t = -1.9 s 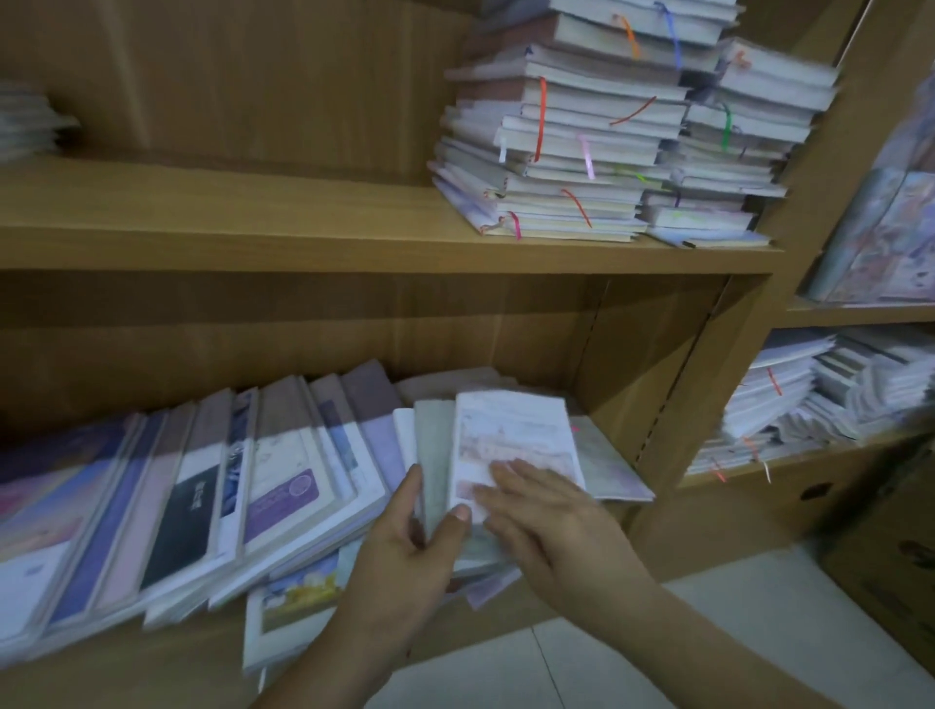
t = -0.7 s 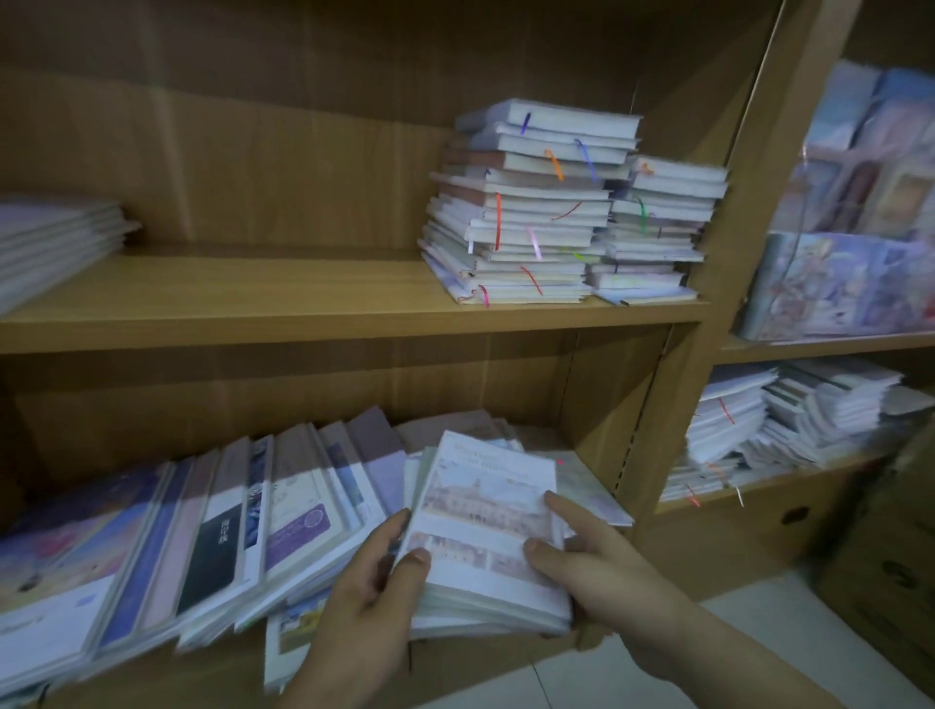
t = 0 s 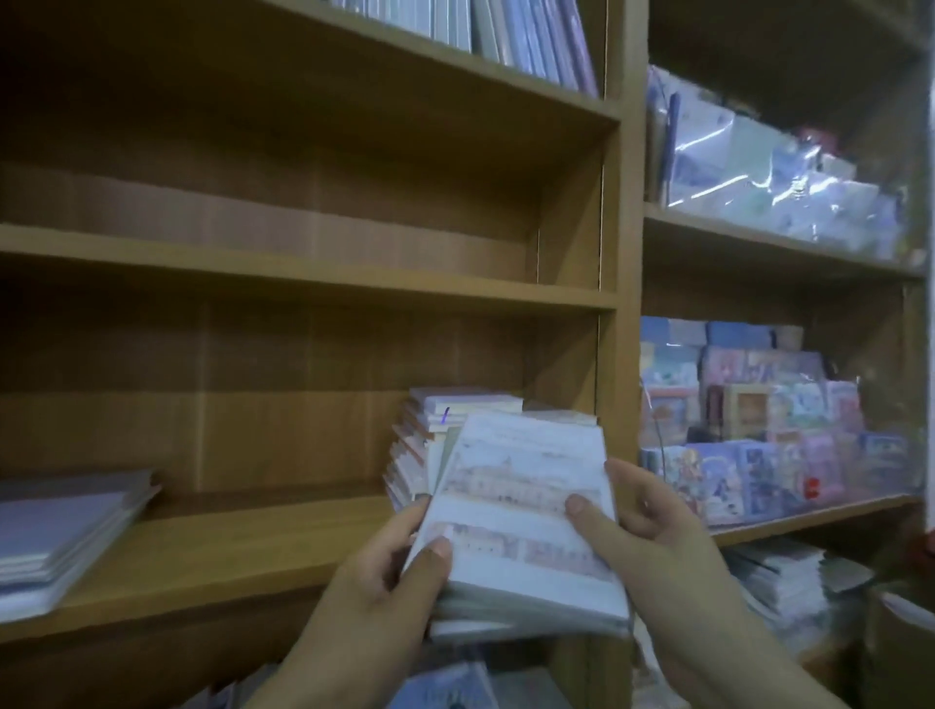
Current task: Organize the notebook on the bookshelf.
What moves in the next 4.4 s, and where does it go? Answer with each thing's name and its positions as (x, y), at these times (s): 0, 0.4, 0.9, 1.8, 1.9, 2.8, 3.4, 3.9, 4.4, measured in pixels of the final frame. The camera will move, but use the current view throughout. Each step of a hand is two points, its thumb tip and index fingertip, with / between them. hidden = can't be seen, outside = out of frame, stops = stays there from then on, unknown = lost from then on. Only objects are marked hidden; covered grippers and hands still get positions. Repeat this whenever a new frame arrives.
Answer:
stack of small notebooks with building cover: (526, 519) (551, 385) (557, 387) (552, 387) (550, 385) (524, 406) hidden hidden hidden
left hand: (442, 531)/(456, 495) (503, 379)/(500, 376) (543, 377)/(508, 393) (477, 412)/(468, 406) (475, 413)/(470, 394) (358, 604)/(373, 591) outside outside outside
right hand: (570, 499)/(596, 461) (569, 395)/(579, 377) (584, 366)/(582, 381) (507, 413)/(500, 378) (506, 413)/(505, 380) (389, 577)/(398, 571) outside outside outside

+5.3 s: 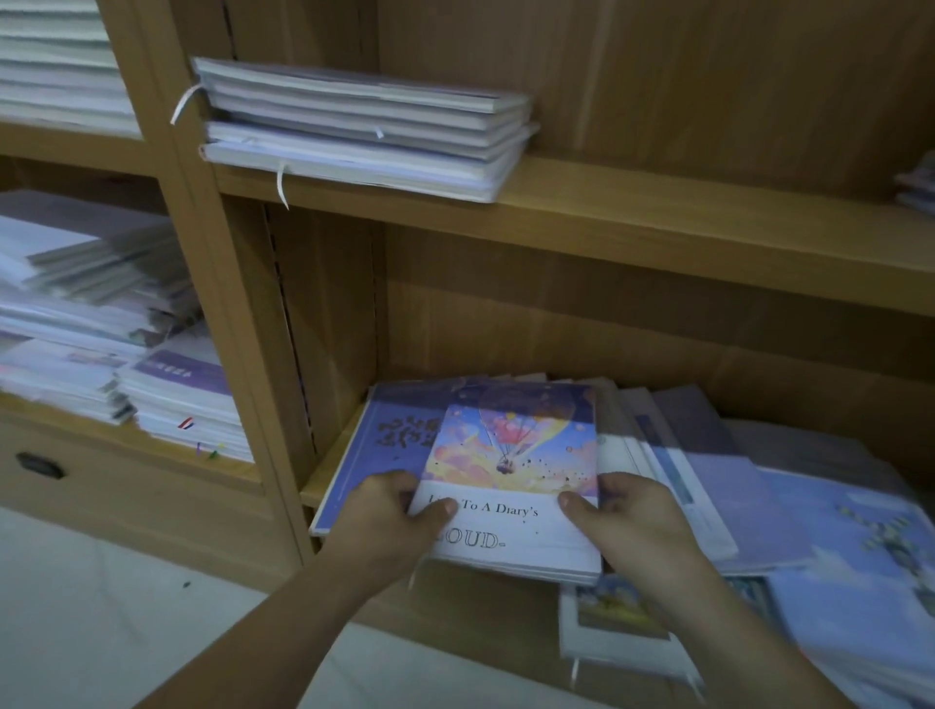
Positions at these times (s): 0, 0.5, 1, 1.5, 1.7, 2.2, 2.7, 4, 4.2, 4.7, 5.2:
hot-air balloon notebook: (511, 475) (554, 467) (528, 467) (549, 481) (540, 483) (546, 493) (569, 515) (541, 513) (588, 512) (629, 571) (600, 623)
blue notebook with dark lettering: (387, 446) (387, 446) (387, 446) (387, 446) (387, 446) (387, 446) (387, 446) (384, 461) (412, 458) (529, 464) (599, 513)
left hand: (446, 499)/(422, 515) (491, 481)/(489, 439) (459, 494)/(448, 464) (497, 528)/(482, 512) (449, 500)/(414, 500) (487, 524)/(451, 501) (457, 518)/(477, 497) (334, 507)/(303, 510) (352, 507)/(346, 508) (455, 527)/(460, 493) (546, 585)/(530, 553)
right hand: (562, 497)/(568, 501) (605, 494)/(617, 494) (591, 492)/(616, 462) (609, 517)/(628, 508) (592, 515)/(614, 486) (589, 515)/(613, 477) (638, 513)/(651, 511) (616, 508)/(634, 457) (670, 511)/(677, 466) (722, 502)/(718, 471) (654, 561)/(664, 513)

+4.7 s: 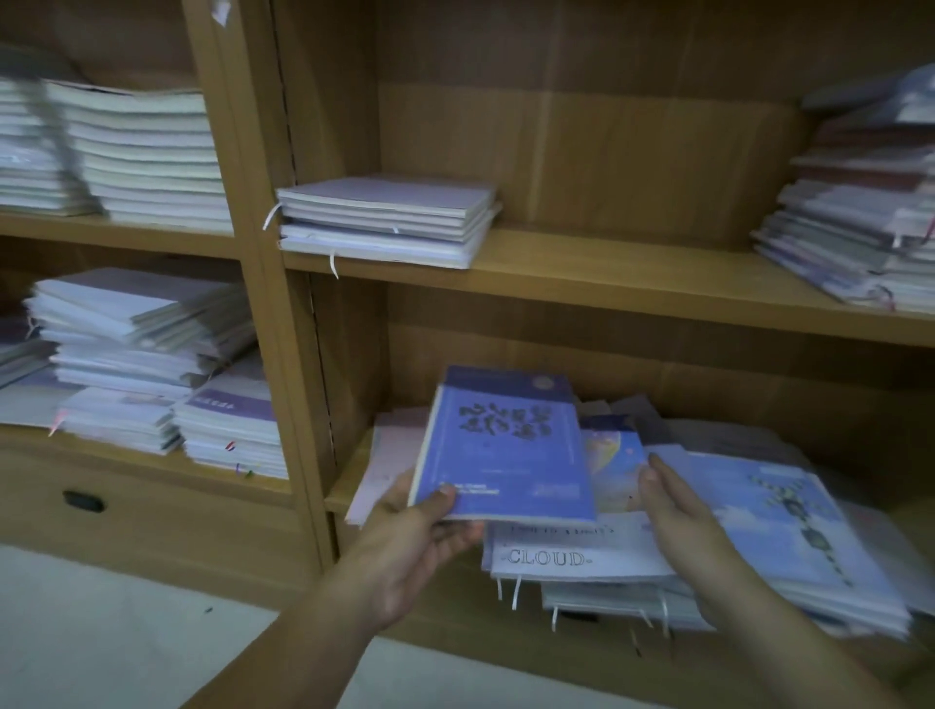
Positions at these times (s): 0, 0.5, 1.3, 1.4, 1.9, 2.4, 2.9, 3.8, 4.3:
hot-air balloon notebook: (592, 534) (573, 576) (580, 584) (584, 619) (524, 415) (410, 181) (372, 184) stops
blue notebook with dark lettering: (507, 446) (562, 485) (586, 501) (595, 517) (562, 205) (408, 124) (379, 148) (377, 169) (377, 169)
bunch of notebooks with pink cover: (392, 460) (392, 460) (392, 460) (392, 460) (392, 460) (392, 460) (392, 460) (409, 454) (434, 442)
left hand: (456, 494)/(458, 471) (526, 538)/(514, 521) (506, 509)/(510, 472) (488, 534)/(501, 497) (342, 243)/(356, 153) (324, 99)/(291, 88) (295, 163)/(258, 140) (427, 518)/(431, 473) (450, 491)/(464, 472)
right hand: (642, 463)/(646, 447) (603, 515)/(611, 483) (646, 533)/(650, 515) (661, 563)/(667, 541) (733, 261)/(769, 111) (462, 93)/(483, 97) (415, 174)/(443, 149) (499, 486)/(498, 476) (516, 448)/(512, 447)

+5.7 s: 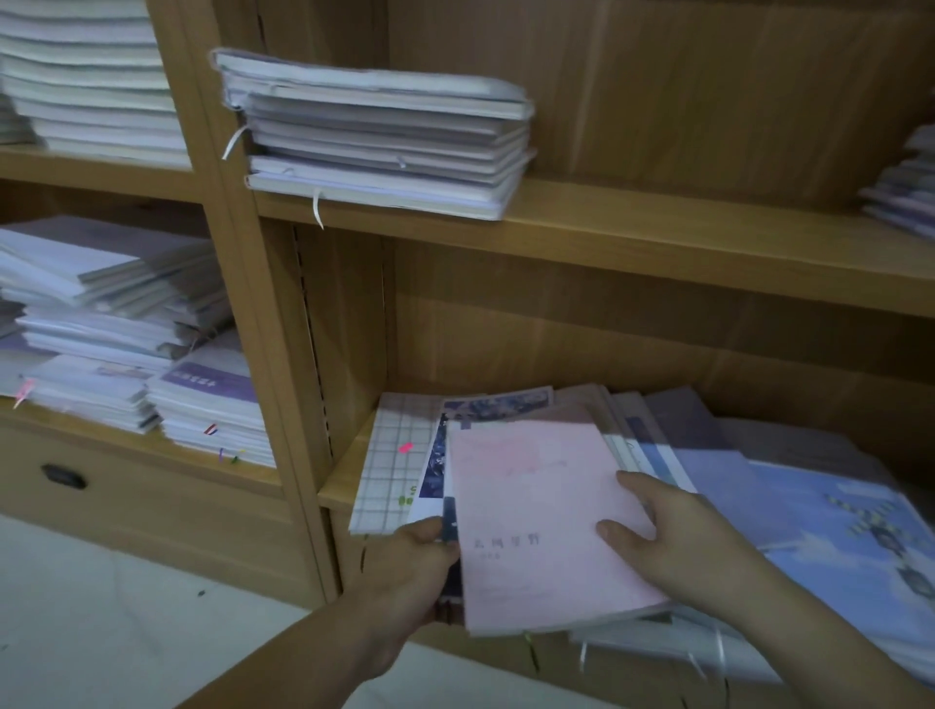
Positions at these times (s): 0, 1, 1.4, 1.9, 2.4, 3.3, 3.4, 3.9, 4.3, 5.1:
bunch of notebooks with pink cover: (548, 519) (529, 488) (519, 503) (477, 504) (495, 539) (560, 37) (499, 13) (427, 60) (411, 48) (381, 44)
bunch of notebooks with white, purple-banded cover: (602, 421) (602, 421) (602, 421) (602, 421) (602, 421) (602, 421) (602, 421) (602, 421) (602, 421) (523, 476)
left hand: (460, 534)/(483, 533) (466, 505)/(431, 504) (470, 528)/(450, 519) (437, 508)/(432, 485) (419, 566)/(400, 461) outside outside outside (299, 68)/(308, 13) (483, 509)/(463, 508)
right hand: (599, 514)/(617, 463) (584, 495)/(595, 462) (577, 493)/(584, 448) (547, 511)/(553, 497) (571, 531)/(582, 468) outside outside outside/(539, 7) outside/(507, 33) (616, 501)/(611, 490)

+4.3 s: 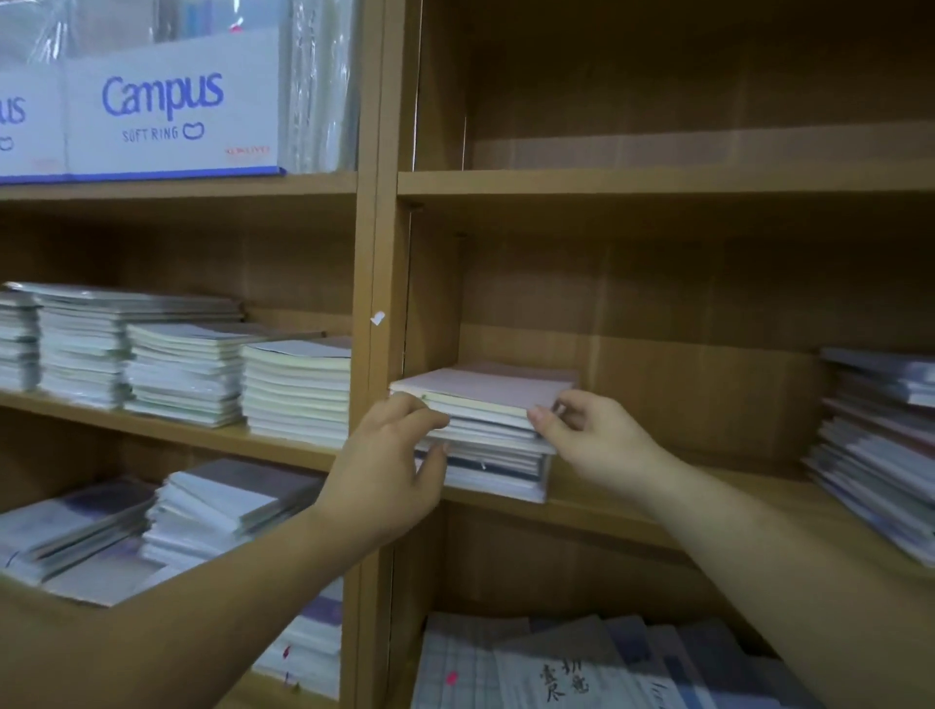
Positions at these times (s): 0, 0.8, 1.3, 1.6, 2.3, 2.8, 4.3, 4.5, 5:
bunch of notebooks with white, purple-banded cover: (562, 668) outside outside outside outside outside outside outside outside
grid-patterned Sunny Beautiful notebook: (459, 665) (459, 665) (459, 665) (459, 665) (459, 665) (459, 665) (459, 665) (482, 705) (502, 657)
left hand: (445, 442)/(449, 413) outside outside outside outside outside outside outside outside/(495, 704)
right hand: (524, 405)/(544, 400) outside outside outside outside outside outside outside outside

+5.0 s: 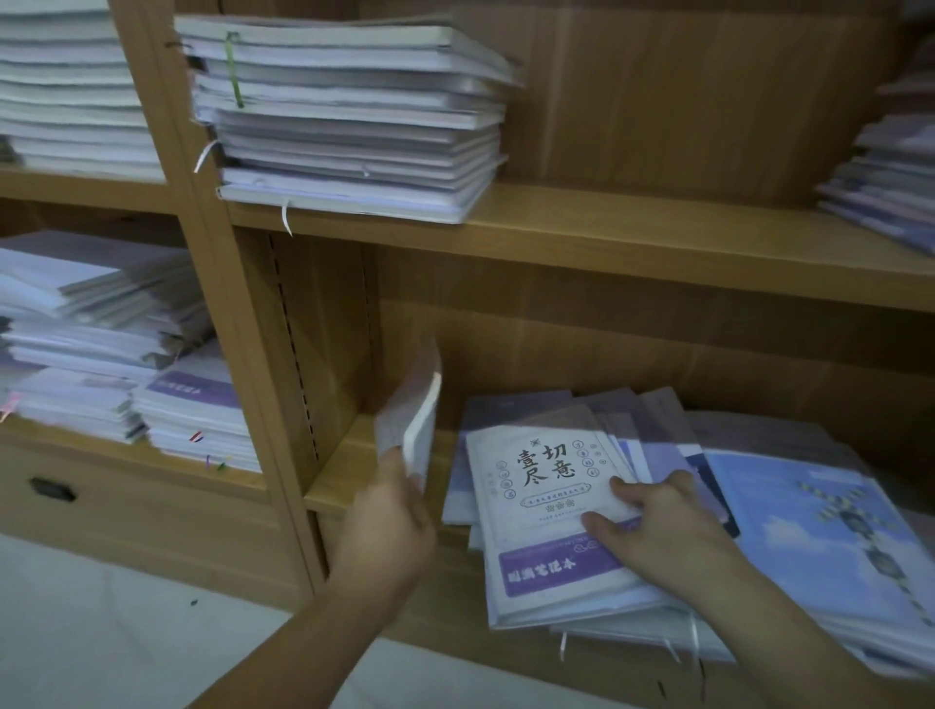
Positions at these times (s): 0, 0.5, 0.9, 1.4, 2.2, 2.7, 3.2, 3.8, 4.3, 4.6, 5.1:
bunch of notebooks with white, purple-banded cover: (552, 509) (588, 606) (584, 614) (580, 604) outside (675, 299) (633, 244) (615, 231) stops
grid-patterned Sunny Beautiful notebook: (412, 417) (550, 501) (554, 512) (559, 502) (526, 558) (664, 165) (631, 174) (612, 179) stops
plain lavender notebook: (625, 427) (625, 427) (625, 427) (625, 427) (625, 427) (625, 427) (625, 427) (625, 427) (535, 466) (534, 466) (585, 465)
left hand: (415, 475)/(414, 462) (588, 598)/(602, 575) (496, 538)/(493, 535) (516, 531)/(511, 512) (265, 657)/(313, 539) (542, 140)/(527, 165) (556, 246)/(543, 134) (493, 376)/(482, 387) (492, 510)/(461, 511) (516, 506)/(475, 508) (517, 487)/(522, 474)
right hand: (583, 513)/(614, 481) (601, 507)/(616, 460) (614, 500)/(620, 463) (625, 504)/(642, 468) (731, 707)/(860, 579) (874, 87)/(921, 68) (707, 251)/(734, 172) (678, 303)/(768, 192) (594, 482)/(599, 459) (594, 501)/(603, 471) (628, 473)/(649, 448)

